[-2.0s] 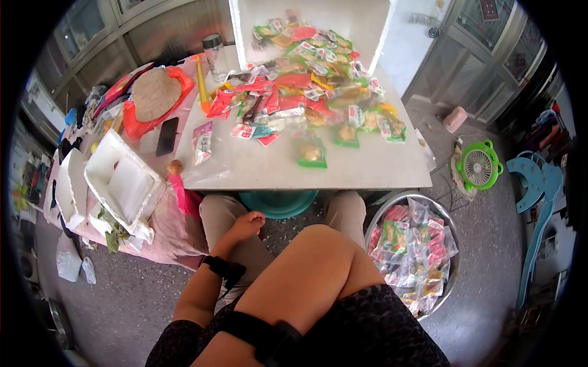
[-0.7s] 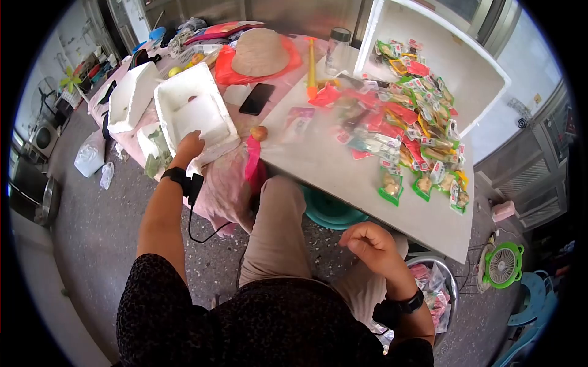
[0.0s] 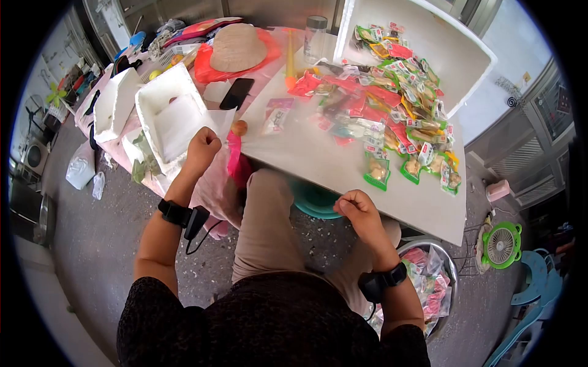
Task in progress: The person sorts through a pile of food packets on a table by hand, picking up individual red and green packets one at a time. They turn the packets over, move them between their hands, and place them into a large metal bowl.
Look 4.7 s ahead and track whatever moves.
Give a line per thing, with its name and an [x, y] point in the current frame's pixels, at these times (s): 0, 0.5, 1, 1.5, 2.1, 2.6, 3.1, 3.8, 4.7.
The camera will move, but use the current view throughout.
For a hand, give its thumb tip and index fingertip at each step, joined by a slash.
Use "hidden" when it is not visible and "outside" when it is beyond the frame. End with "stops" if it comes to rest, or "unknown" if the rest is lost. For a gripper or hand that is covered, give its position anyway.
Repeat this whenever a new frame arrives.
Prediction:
clear plastic zip bag: [213, 127] [292, 179] [307, 158] [313, 159] [314, 160] [312, 160] [322, 167] [323, 169] [347, 176]
green food packet: [377, 169] [377, 169] [379, 161] [363, 182] [361, 187] [360, 199] [375, 204] [371, 210] [354, 184]
left hand: [218, 142]/[215, 142] [322, 183]/[317, 184] [331, 177]/[328, 176] [337, 178]/[337, 171] [341, 181]/[343, 178] [341, 180]/[341, 179] [350, 187]/[351, 183] [349, 189]/[349, 186] [355, 194]/[357, 191]
right hand: [342, 202]/[338, 200] [330, 179]/[328, 180] [364, 176]/[371, 164] [370, 187]/[385, 169] [366, 192]/[379, 172] [376, 199]/[380, 198] [390, 198]/[392, 195] [384, 203]/[382, 199] [381, 188]/[387, 179]

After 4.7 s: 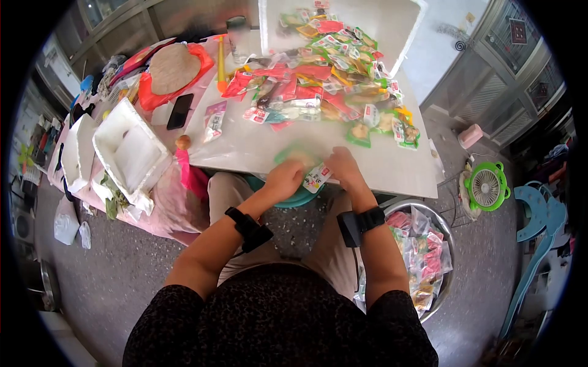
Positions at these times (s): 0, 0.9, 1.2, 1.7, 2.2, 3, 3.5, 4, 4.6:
clear plastic zip bag: [287, 158] [287, 156] [307, 152] [290, 147] stops
green food packet: [302, 164] [287, 154] [307, 151] [289, 146] stops
green food packet: [361, 128] [361, 128] [361, 128] [361, 128] [352, 136] [340, 156] [340, 161] [345, 170] [319, 168]
left hand: [300, 174]/[301, 170] [304, 174]/[305, 171] [319, 176]/[322, 173] [314, 175]/[314, 168] [311, 178]/[310, 175] [310, 177]/[308, 176] [310, 178]/[309, 176] [310, 173]/[308, 172] [318, 175]/[318, 173]
right hand: [326, 160]/[332, 150] [315, 163]/[318, 160] [330, 163]/[331, 166] [340, 153]/[339, 148] [342, 153]/[346, 147] [344, 156]/[354, 142] [353, 159]/[355, 155] [363, 177]/[366, 174] [333, 168]/[332, 161]

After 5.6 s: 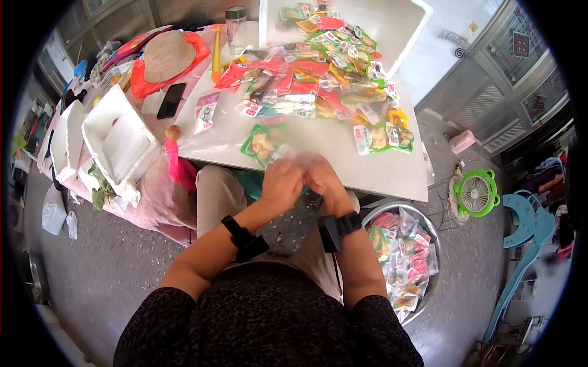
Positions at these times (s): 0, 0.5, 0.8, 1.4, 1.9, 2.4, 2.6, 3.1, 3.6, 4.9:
clear plastic zip bag: [269, 150] [270, 147] [268, 147] [268, 147] [269, 147] [266, 144] [271, 153] [271, 153] [271, 153] [292, 167]
green food packet: hidden hidden hidden hidden hidden hidden hidden [258, 79] [277, 97] [341, 143]
left hand: [298, 178]/[298, 174] [295, 179]/[294, 176] [292, 179]/[292, 175] [291, 181]/[291, 176] [292, 182]/[291, 177] [292, 172]/[290, 161] [265, 113]/[263, 102] [250, 75]/[250, 71] [254, 77]/[264, 73] [278, 175]/[287, 166]
right hand: [301, 164]/[297, 162] [356, 137]/[365, 132] [352, 142]/[358, 139] [331, 121]/[333, 116] [326, 97]/[329, 91] [293, 116]/[298, 105] [310, 116]/[315, 106] [335, 147]/[339, 138] [333, 148]/[332, 142] [325, 186]/[340, 159]

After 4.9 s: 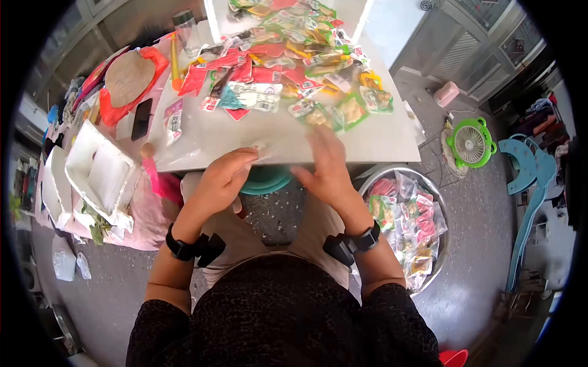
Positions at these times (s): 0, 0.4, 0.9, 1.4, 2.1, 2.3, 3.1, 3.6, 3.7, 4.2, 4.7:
clear plastic zip bag: [262, 156] [283, 230] [427, 202] [385, 216] hidden hidden hidden hidden hidden hidden hidden
green food packet: hidden [279, 237] [424, 204] hidden hidden hidden hidden hidden hidden hidden hidden
green food packet: hidden [273, 235] [420, 207] hidden hidden hidden hidden hidden hidden hidden hidden
clear plastic zip bag: hidden hidden hidden hidden [103, 178] [102, 178] [179, 169] [217, 174] [219, 174] [221, 165] [246, 165]
left hand: [246, 169]/[254, 157] [266, 212]/[279, 203] [235, 195]/[240, 191] [206, 193]/[209, 188] [116, 185]/[112, 180] [114, 184]/[113, 183] [191, 167]/[191, 169] [251, 174]/[249, 177] [251, 173]/[250, 175] [251, 169]/[250, 167] [234, 150]/[236, 152]
right hand: [300, 168]/[308, 136] [315, 220]/[318, 213] [442, 210]/[444, 211] [391, 224]/[393, 223] [326, 194]/[327, 185] [325, 194]/[326, 185] [285, 179]/[286, 169] [255, 166]/[252, 170] [257, 163]/[254, 168] [258, 152]/[252, 156] [265, 148]/[259, 152]

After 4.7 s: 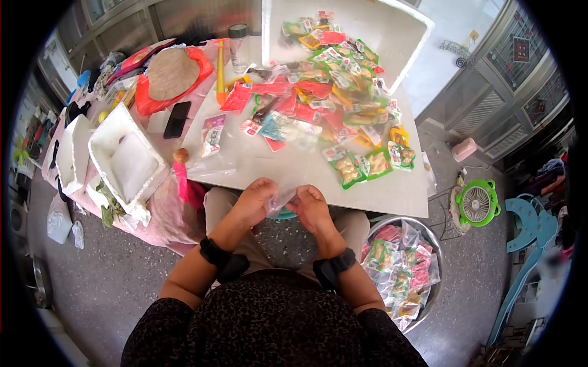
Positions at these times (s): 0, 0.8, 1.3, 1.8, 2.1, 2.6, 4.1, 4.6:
green food packet: [344, 166] [343, 161] [332, 179] [330, 183] [329, 189] [315, 195] [292, 169] [283, 161]
clear plastic zip bag: [280, 199] [262, 171] [260, 172] [261, 173] [265, 174] [283, 181] [290, 169] [282, 162]
left hand: [274, 184]/[274, 185] [283, 186]/[284, 180] [284, 186]/[285, 181] [286, 185]/[284, 181] [294, 185]/[291, 182] [301, 192]/[301, 187] [298, 198]/[301, 193] [299, 199]/[302, 187]
right hand: [299, 187]/[294, 190] [338, 172]/[343, 168] [333, 182]/[345, 167] [329, 194]/[342, 180] [330, 191]/[333, 187] [318, 192]/[313, 184] [305, 189]/[305, 190] [309, 186]/[306, 183]

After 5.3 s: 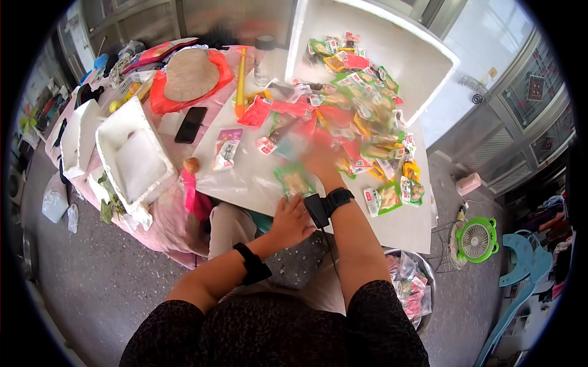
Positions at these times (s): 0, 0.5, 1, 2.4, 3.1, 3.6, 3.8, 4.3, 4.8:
green food packet: [295, 183] [285, 181] [276, 179] [291, 186] [295, 193] [296, 198] stops
clear plastic zip bag: [294, 183] [284, 183] [274, 182] [290, 187] [293, 194] [294, 198] [294, 198] [296, 198] [302, 204]
green food packet: hidden hidden hidden [311, 144] [343, 232] [336, 265] [340, 267] [349, 239] [331, 224]
white and blue food packet: [301, 147] [280, 147] [275, 152] [287, 151] stops
left hand: [310, 229]/[311, 213] [310, 230]/[312, 213] [308, 227]/[311, 210] [311, 229]/[311, 213] [307, 229]/[308, 221] [314, 257]/[315, 252] [318, 264]/[318, 256] [312, 230]/[309, 226] [323, 233]/[321, 230]
right hand: [301, 155]/[309, 145] [290, 146]/[293, 139] [274, 137]/[289, 124] [327, 142]/[329, 135] [360, 235]/[365, 230] [359, 276]/[346, 256] [350, 273]/[346, 259] [361, 246]/[358, 240] [340, 224]/[332, 218]

